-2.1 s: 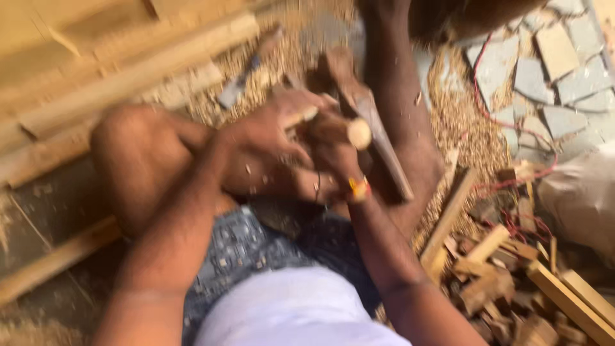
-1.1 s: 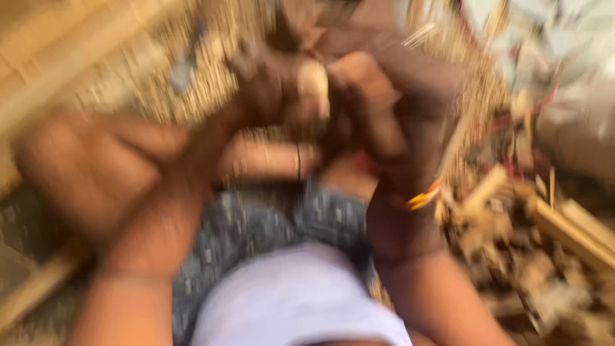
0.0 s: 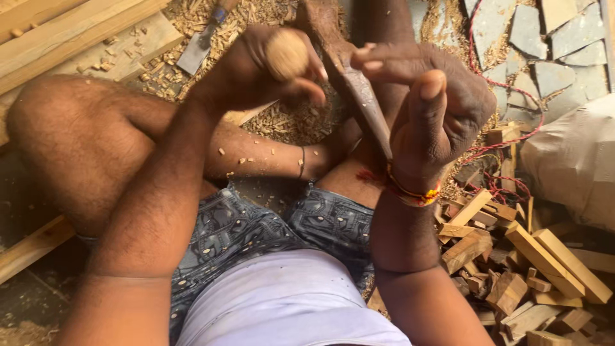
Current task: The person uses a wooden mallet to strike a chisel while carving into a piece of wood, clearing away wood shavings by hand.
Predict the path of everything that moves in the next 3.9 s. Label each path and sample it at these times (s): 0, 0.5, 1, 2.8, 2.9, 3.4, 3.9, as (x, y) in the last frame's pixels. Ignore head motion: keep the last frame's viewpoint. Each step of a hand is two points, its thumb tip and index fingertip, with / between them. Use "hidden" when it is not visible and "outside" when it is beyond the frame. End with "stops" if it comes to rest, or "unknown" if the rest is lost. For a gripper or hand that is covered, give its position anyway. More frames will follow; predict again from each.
narrow mortise chisel with light wooden handle: (285, 58) (254, 53) (257, 37) hidden (351, 77) hidden hidden
left hand: (320, 97)/(315, 77) (307, 85)/(301, 64) (309, 71)/(299, 50) (355, 121)/(363, 76) (355, 114)/(364, 67) (356, 93)/(354, 71) (337, 95)/(347, 79)
right hand: (431, 86)/(374, 73) (392, 87)/(373, 76) (367, 90)/(356, 65) unknown

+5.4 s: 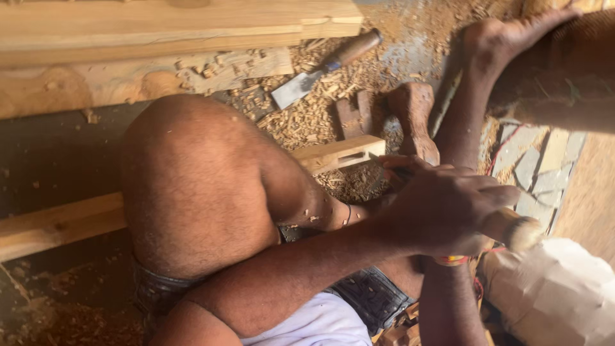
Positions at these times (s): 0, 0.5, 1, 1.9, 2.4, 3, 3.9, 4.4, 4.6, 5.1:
narrow mortise chisel with light wooden handle: (476, 213) (489, 200) (396, 170) (430, 170) (461, 170) (444, 160) (424, 139) hidden hidden hidden
left hand: (487, 243)/(514, 196) (496, 225)/(520, 176) (494, 215)/(503, 189) (456, 226)/(458, 197) (480, 205)/(519, 196) (453, 204)/(459, 172) (444, 172)/(433, 159) (420, 194)/(412, 176) (418, 192)/(410, 171) (413, 206)/(408, 181)

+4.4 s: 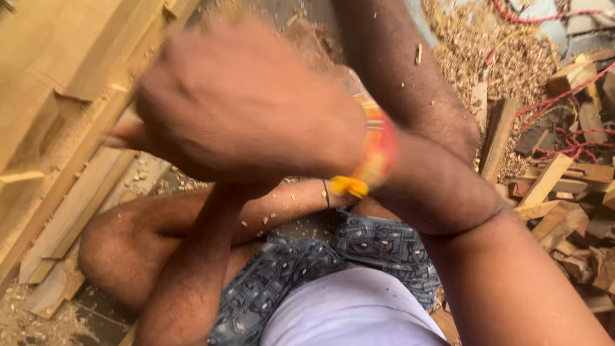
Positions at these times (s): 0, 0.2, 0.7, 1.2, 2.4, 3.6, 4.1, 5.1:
narrow mortise chisel with light wooden handle: hidden hidden hidden (243, 146) hidden (215, 177) (204, 165) (273, 88)
left hand: (289, 147)/(278, 135) (282, 148)/(271, 133) (290, 162)/(276, 142) (291, 150)/(274, 122) (317, 200)/(299, 176) (258, 183)/(240, 155) (260, 175)/(239, 142) (304, 135)/(291, 80)
right hand: (109, 158)/(194, 122) (99, 176)/(188, 151) (161, 162)/(206, 148) (277, 87)/(268, 87) (228, 280)/(202, 217) (304, 90)/(279, 90) (295, 91)/(288, 80) (277, 134)/(271, 126)

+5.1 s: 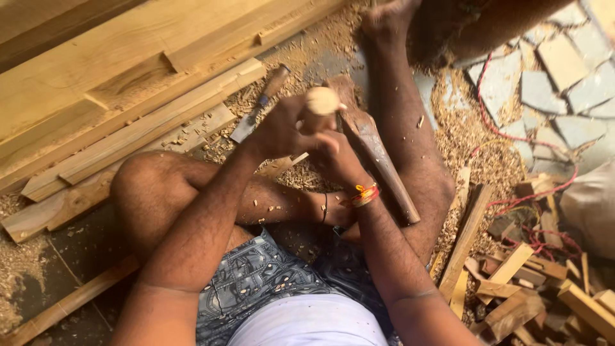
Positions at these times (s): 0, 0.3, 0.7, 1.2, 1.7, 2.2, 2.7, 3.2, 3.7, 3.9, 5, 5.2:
narrow mortise chisel with light wooden handle: (319, 113) (348, 123) (332, 117) (349, 147) (357, 141) (393, 135) (385, 134) (390, 139) (384, 147) (384, 141) (314, 78) (313, 87)
wide flat chisel with brown handle and blue collar: (261, 102) (261, 102) (261, 102) (261, 102) (261, 102) (261, 102) (261, 102) (261, 102) (261, 102) (261, 102) (265, 115) (272, 110)
long wooden beam with mortise slot: (283, 164) (295, 152) (296, 148) (302, 134) (310, 156) (280, 108) (302, 141) (304, 139) (293, 160) stops
left hand: (331, 151)/(335, 111) (293, 164)/(294, 137) (278, 156)/(273, 155) (284, 142)/(276, 144) (289, 166)/(281, 157) (266, 135)/(249, 125) (289, 159)/(268, 145) (287, 151)/(274, 149) (278, 168)/(267, 161) (270, 131)/(271, 130) (259, 117)/(257, 108) (269, 112)/(265, 100)
right hand: (307, 150)/(305, 143) (326, 149)/(322, 142) (317, 131)/(317, 125) (318, 158)/(316, 146) (340, 147)/(340, 144) (366, 132)/(377, 116) (358, 132)/(367, 116) (363, 134)/(373, 117) (356, 145)/(364, 125) (354, 148)/(363, 124) (303, 120)/(306, 99) (307, 119)/(311, 97)

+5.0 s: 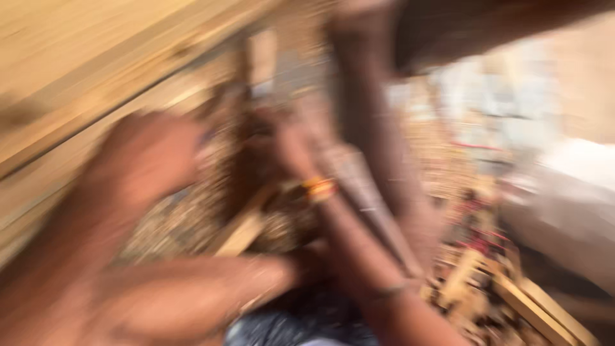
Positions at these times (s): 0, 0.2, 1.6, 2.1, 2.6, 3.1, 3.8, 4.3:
narrow mortise chisel with light wooden handle: (261, 82) (261, 95) stops
wide flat chisel with brown handle and blue collar: (200, 144) (209, 128) (300, 179) (284, 189) hidden hidden (309, 180) (330, 193)
left hand: (192, 153)/(185, 134) (203, 135)/(193, 113) (341, 199)/(331, 174) (329, 199)/(318, 189) (339, 247)/(330, 231) (340, 254)/(331, 240) (349, 200)/(329, 198) (361, 212)/(339, 203)
right hand: (252, 139)/(252, 110) (261, 148)/(262, 116) (314, 168)/(322, 148) (331, 164)/(329, 151) (180, 245)/(219, 218) (243, 231)/(266, 223) (354, 140)/(351, 131) (352, 135)/(354, 124)

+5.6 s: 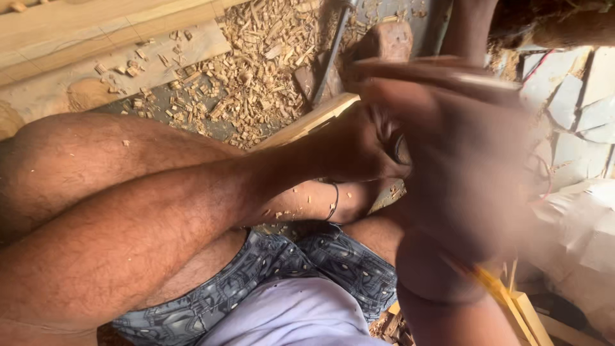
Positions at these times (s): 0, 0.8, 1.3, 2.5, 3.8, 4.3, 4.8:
wide flat chisel with brown handle and blue collar: (399, 149) (425, 132) (444, 119) hidden (419, 90) (392, 100) (376, 177)
left hand: (414, 161)/(434, 122) (433, 167)/(440, 145) (467, 163)/(459, 126) (418, 170)/(422, 154) (426, 138)/(455, 79) (409, 139)/(412, 119) (395, 194)/(395, 183)
right hand: (362, 99)/(366, 87) (372, 109)/(358, 92) (534, 127)/(493, 99) (371, 96)/(346, 74) (318, 140)/(329, 150) (345, 147)/(350, 138) (385, 139)/(385, 134)

